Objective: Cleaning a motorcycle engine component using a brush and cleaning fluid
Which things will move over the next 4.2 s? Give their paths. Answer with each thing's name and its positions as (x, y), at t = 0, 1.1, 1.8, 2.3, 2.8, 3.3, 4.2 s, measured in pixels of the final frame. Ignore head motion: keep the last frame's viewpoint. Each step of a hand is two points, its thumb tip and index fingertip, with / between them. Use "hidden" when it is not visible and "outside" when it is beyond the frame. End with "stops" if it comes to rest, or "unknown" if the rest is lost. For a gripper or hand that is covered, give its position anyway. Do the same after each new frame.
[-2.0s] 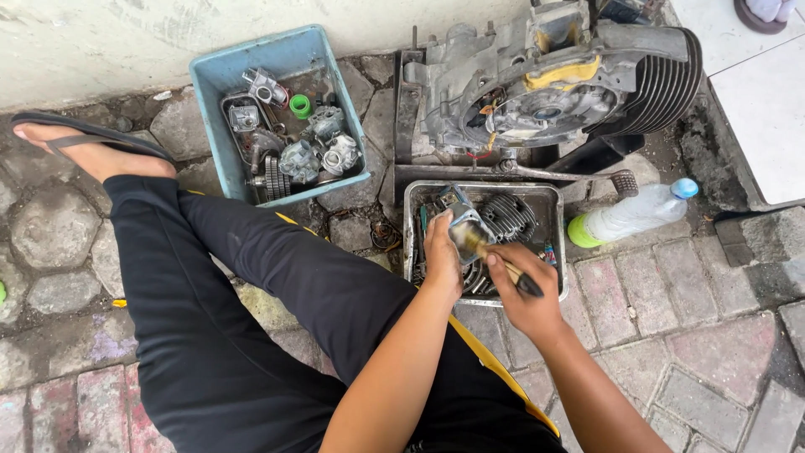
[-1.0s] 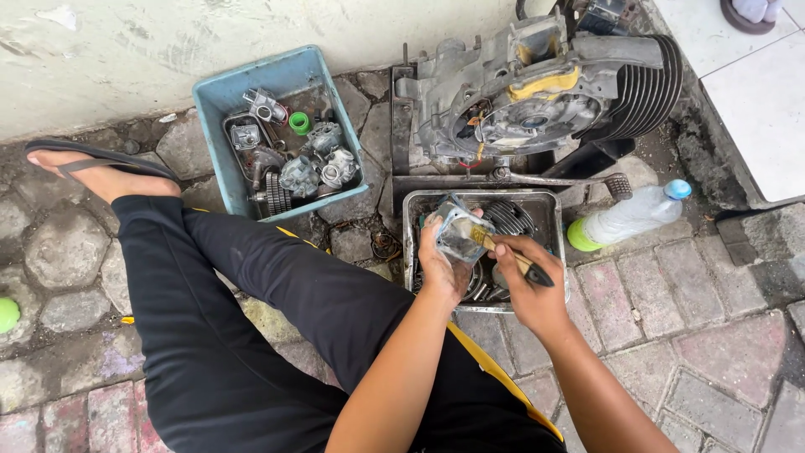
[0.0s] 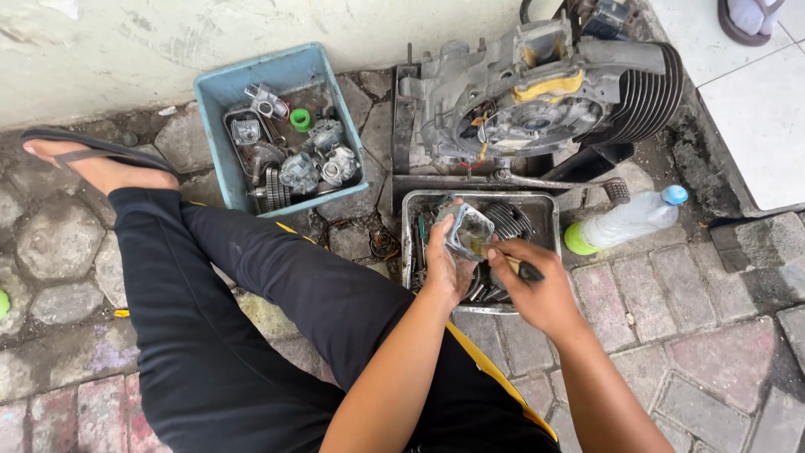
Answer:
paintbrush with wooden, black-tipped handle: (506, 258) (530, 233) (515, 236) (514, 230) (507, 241) (505, 270) (501, 249)
small square silver carburetor bowl: (469, 232) (462, 236) (452, 235) (455, 233) (454, 238) (447, 235) (444, 242)
left hand: (444, 214)/(465, 218) (443, 215)/(469, 220) (434, 217)/(461, 219) (442, 216)/(461, 220) (429, 218)/(453, 222) (430, 226)/(433, 228) (416, 224)/(441, 224)
right hand: (493, 250)/(488, 250) (539, 227)/(526, 228) (516, 227)/(508, 230) (516, 220)/(507, 224) (505, 234)/(497, 238) (501, 261)/(495, 265) (506, 239)/(495, 243)

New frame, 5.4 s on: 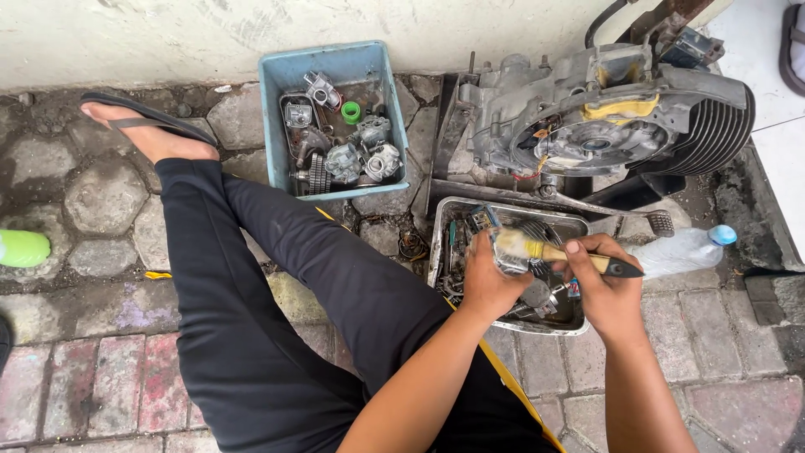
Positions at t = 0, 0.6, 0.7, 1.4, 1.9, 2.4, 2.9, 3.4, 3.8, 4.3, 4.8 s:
paintbrush with wooden, black-tipped handle: (569, 257) (568, 246) (565, 247) (580, 243) (575, 252) (576, 241) (578, 250) (537, 293) (544, 284) (532, 274) (529, 271)
small square silver carburetor bowl: (508, 252) (509, 250) (509, 250) (511, 248) (504, 247) (492, 243) (485, 240) (476, 232) (477, 231) (497, 236) (489, 240)
left hand: (525, 276)/(502, 232) (525, 276)/(501, 235) (525, 276)/(501, 233) (525, 267)/(502, 220) (488, 222)/(485, 220) (465, 214)/(491, 224) (456, 225)/(481, 222) (448, 223)/(448, 242) (450, 225)/(448, 235) (475, 223)/(477, 212) (475, 228)/(469, 218)
right hand: (571, 242)/(566, 252) (564, 236)/(562, 246) (565, 236)/(562, 247) (583, 235)/(572, 241) (575, 242)/(567, 243) (587, 231)/(570, 233) (584, 242)/(565, 247) (540, 291)/(528, 284) (546, 286)/(535, 282) (523, 269)/(513, 262) (512, 265)/(507, 259)

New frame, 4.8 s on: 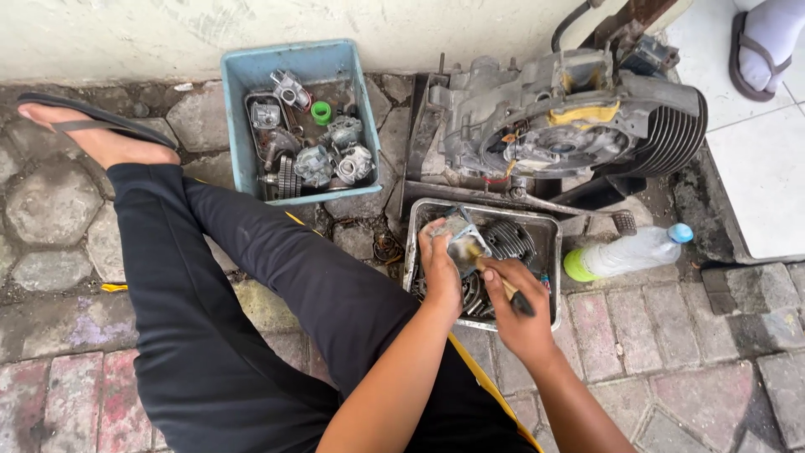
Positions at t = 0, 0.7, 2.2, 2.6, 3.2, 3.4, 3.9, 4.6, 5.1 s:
paintbrush with wooden, black-tipped handle: (498, 277) (522, 274) (575, 271) (556, 267) (560, 283) (559, 292) (558, 281) (548, 277) (549, 267)
small square silver carburetor bowl: (462, 244) (474, 246) (489, 253) stops
left hand: (447, 233)/(442, 222) (460, 234)/(461, 226) (518, 277)/(488, 227) (509, 279)/(492, 229) (504, 278)/(484, 229) (503, 280)/(486, 228) (498, 281)/(477, 233) (508, 288)/(481, 248) (495, 285)/(470, 241)
right hand: (482, 272)/(477, 265) (516, 262)/(503, 262) (582, 268)/(567, 267) (553, 265)/(543, 261) (558, 268)/(546, 273) (565, 283)/(546, 280) (556, 273)/(541, 269) (537, 271)/(528, 267) (541, 267)/(532, 265)

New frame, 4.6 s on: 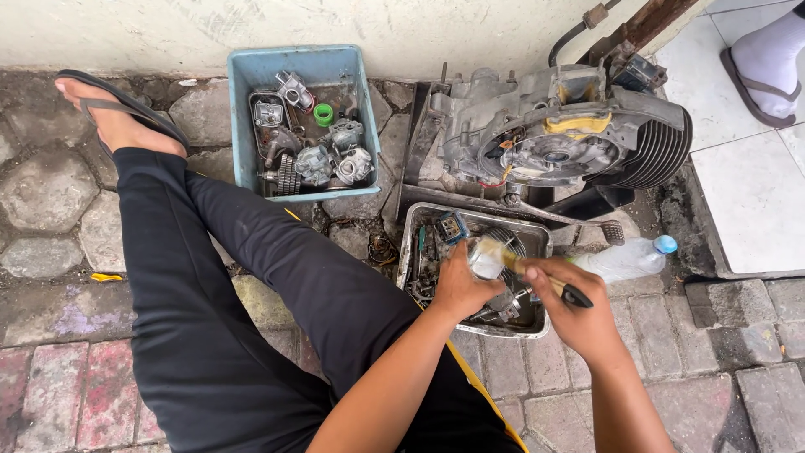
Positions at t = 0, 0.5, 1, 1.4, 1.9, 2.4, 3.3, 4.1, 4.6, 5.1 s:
paintbrush with wooden, black-tipped handle: (538, 274) (539, 264) (537, 274) (542, 265) (531, 267) (532, 262) (502, 265) (545, 263) (535, 269) (528, 268)
small square silver carburetor bowl: (485, 258) (484, 256) (488, 260) (495, 268) (497, 273) (474, 251) (469, 245) (467, 246) stops
left hand: (499, 287)/(474, 249) (486, 285)/(464, 241) (492, 283)/(473, 241) (493, 285)/(482, 231) (494, 291)/(488, 237) (461, 229)/(467, 232) (459, 225)/(455, 224) (454, 235)/(447, 233) (475, 235)/(457, 224) (457, 229)/(452, 230)
right hand: (527, 267)/(519, 264) (531, 265)/(523, 263) (535, 266)/(528, 265) (538, 254)/(530, 259) (527, 252)/(520, 255) (530, 262)/(519, 259) (488, 260)/(485, 259) (548, 248)/(536, 257) (530, 258)/(521, 263) (527, 258)/(519, 261)

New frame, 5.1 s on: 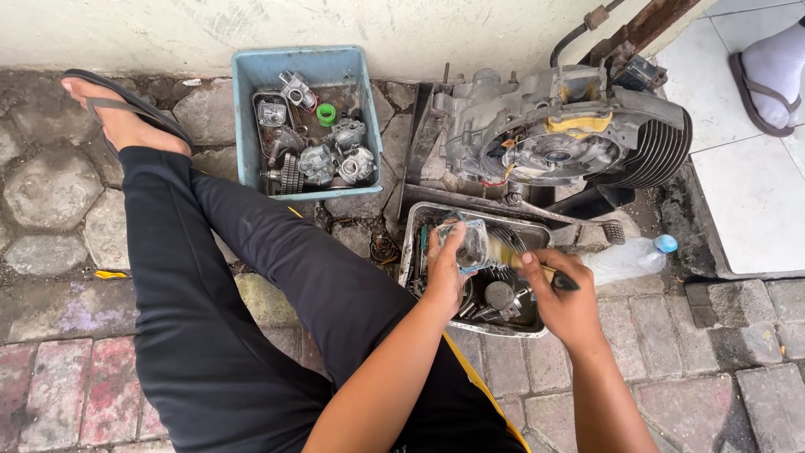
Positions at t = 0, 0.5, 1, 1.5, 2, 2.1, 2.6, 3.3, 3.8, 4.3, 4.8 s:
paintbrush with wooden, black-tipped handle: (531, 266) (544, 261) (504, 292) (521, 279) (539, 270) (547, 262) (554, 256) (561, 248) (536, 256) (540, 259) (519, 266)
left hand: (461, 228)/(455, 229) (432, 229)/(448, 223) (439, 239)/(428, 242) (442, 241)/(439, 238) (459, 242)/(450, 231) (466, 249)/(453, 227) (459, 249)/(455, 243) (471, 253)/(470, 223) (474, 262)/(471, 233) (494, 263)/(469, 231) (457, 234)/(451, 225)
right hand: (530, 256)/(522, 259) (557, 247)/(537, 257) (505, 291)/(498, 295) (521, 291)/(514, 294) (558, 260)/(539, 270) (563, 247)/(543, 261) (569, 244)/(553, 254) (568, 236)/(555, 245) (541, 245)/(530, 252) (544, 246)/(533, 252) (516, 263)/(509, 266)

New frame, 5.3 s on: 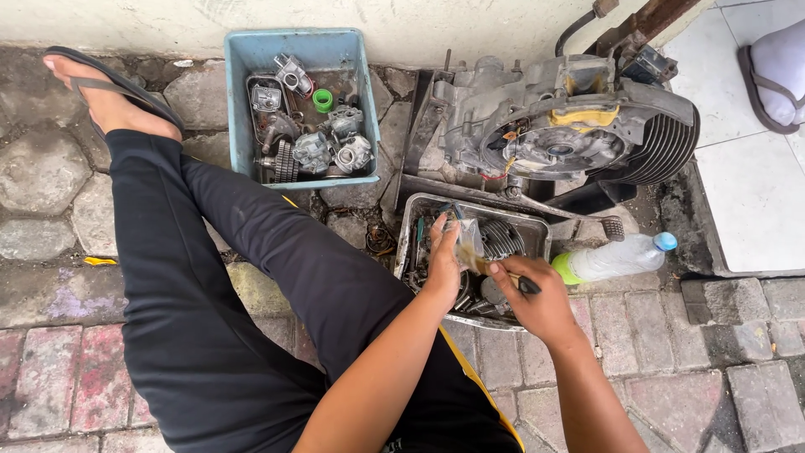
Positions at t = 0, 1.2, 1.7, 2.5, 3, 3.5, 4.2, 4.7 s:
paintbrush with wooden, black-tipped handle: (499, 272) (540, 242) (509, 264) (445, 183) (334, 83) (334, 93) (333, 92) (342, 94)
small square silver carburetor bowl: (463, 242) (466, 247) (454, 296) (451, 283) stops
left hand: (454, 223)/(445, 216) (464, 232)/(452, 220) (480, 279)/(447, 259) (420, 181)/(404, 178) (289, 148)/(277, 140) (296, 144)/(286, 136) (259, 125)/(257, 123) outside
right hand: (491, 264)/(489, 265) (551, 238)/(536, 230) (506, 260)/(500, 253) (444, 199)/(443, 186) (323, 105)/(322, 92) (331, 123)/(330, 102) (329, 135)/(330, 109) (336, 137)/(339, 106)

